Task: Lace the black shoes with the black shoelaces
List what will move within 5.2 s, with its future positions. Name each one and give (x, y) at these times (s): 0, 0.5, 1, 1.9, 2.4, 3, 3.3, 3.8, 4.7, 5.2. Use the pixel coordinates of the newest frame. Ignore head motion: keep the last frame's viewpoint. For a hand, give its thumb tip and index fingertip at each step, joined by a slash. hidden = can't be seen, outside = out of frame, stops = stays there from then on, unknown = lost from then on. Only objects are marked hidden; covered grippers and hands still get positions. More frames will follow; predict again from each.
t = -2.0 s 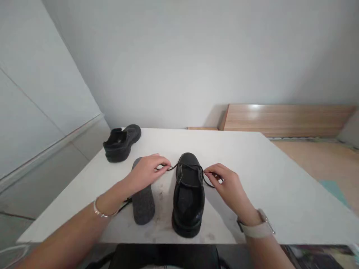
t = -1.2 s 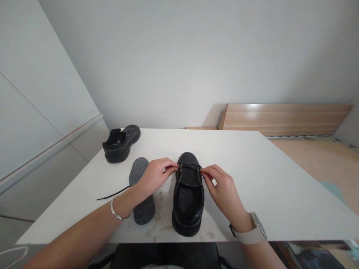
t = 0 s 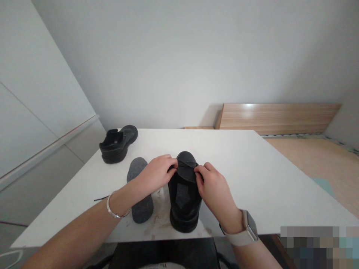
black shoelace: (186, 165) (186, 163) (190, 159) (187, 166) stops
left hand: (175, 169)/(177, 173) (173, 131)/(172, 133) (203, 110)/(194, 115) (146, 132)/(144, 135) (163, 167)/(165, 169) (173, 171)/(175, 173) (175, 171)/(176, 172) (185, 183)/(179, 172) (175, 173)/(180, 173) (177, 174)/(181, 172)
right hand: (200, 173)/(194, 174) (199, 151)/(194, 153) (192, 105)/(190, 107) (239, 147)/(241, 149) (212, 172)/(211, 173) (202, 177)/(199, 179) (201, 176)/(198, 178) (201, 177)/(198, 180) (202, 174)/(198, 177) (199, 173)/(192, 172)

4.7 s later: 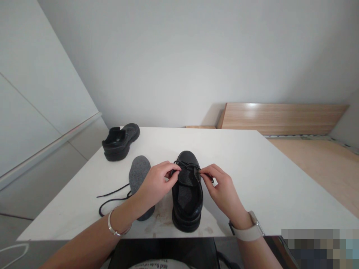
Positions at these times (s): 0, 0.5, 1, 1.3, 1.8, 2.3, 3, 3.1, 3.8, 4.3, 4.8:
left hand: (177, 172)/(181, 172) (178, 173)/(183, 172) (180, 173)/(182, 175) (182, 134)/(182, 137) (196, 143)/(194, 144) (191, 147)/(194, 138) (172, 171)/(175, 173) (173, 172)/(177, 174) (179, 174)/(180, 176) (177, 179)/(185, 172) (182, 165)/(186, 167)
right hand: (204, 174)/(199, 177) (200, 173)/(193, 172) (196, 173)/(190, 176) (203, 137)/(200, 140) (193, 142)/(192, 140) (197, 146)/(197, 147) (206, 175)/(204, 174) (202, 176)/(199, 177) (199, 177)/(192, 180) (197, 183)/(187, 177) (196, 167)/(191, 170)

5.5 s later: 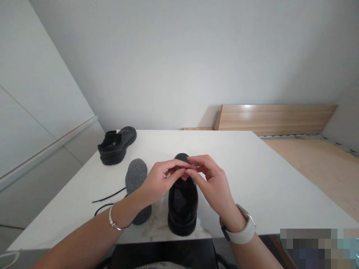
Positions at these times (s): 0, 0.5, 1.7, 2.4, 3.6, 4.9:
left hand: (187, 170)/(190, 170) (185, 173)/(181, 172) (184, 172)/(181, 174) (185, 177)/(185, 178) (188, 179)/(190, 177) (181, 185)/(183, 191)
right hand: (187, 169)/(187, 159) (190, 177)/(187, 180) (193, 170)/(195, 172) (194, 169)/(192, 168) (192, 184)/(187, 187) (193, 180)/(190, 181)

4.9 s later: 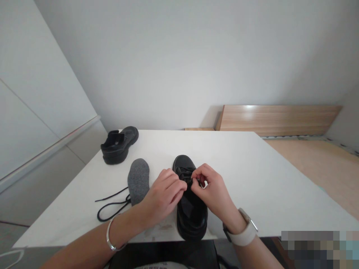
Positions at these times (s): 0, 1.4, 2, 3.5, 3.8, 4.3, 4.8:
black leather shoe: (190, 198) (218, 153) stops
black leather shoe: (119, 146) (122, 144) (119, 140) (186, 187) (186, 187) (186, 187) (184, 192)
gray insole: (139, 185) (139, 185) (139, 185) (141, 191) (142, 185) (160, 179) (199, 189)
black shoelace: (186, 176) (219, 145) stops
left hand: (183, 185)/(184, 191) (116, 154)/(113, 151) (121, 145)/(117, 147) (141, 167)/(140, 159) (135, 155)/(134, 153) (149, 150)/(148, 145) (187, 172)/(189, 170)
right hand: (195, 181)/(192, 182) (219, 165)/(219, 167) (219, 166)/(218, 156) (219, 165)/(218, 157) (217, 166)/(222, 151) (170, 210)/(172, 195) (193, 179)/(193, 186)

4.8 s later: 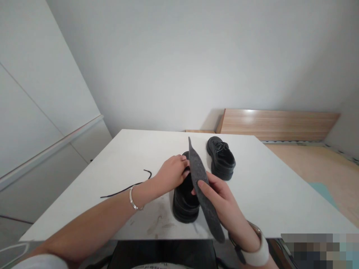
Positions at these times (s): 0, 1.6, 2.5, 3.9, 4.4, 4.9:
black leather shoe: (185, 193) (191, 191) (190, 189) stops
gray insole: (202, 188) hidden hidden (190, 189) stops
black shoelace: (129, 187) (129, 187) (129, 187) (173, 174) (210, 179) (204, 155)
left hand: (188, 173)/(190, 171) (192, 161)/(189, 166) (171, 149)/(174, 150) (147, 173)/(148, 178) (106, 149)/(107, 151) (103, 128)/(98, 113)

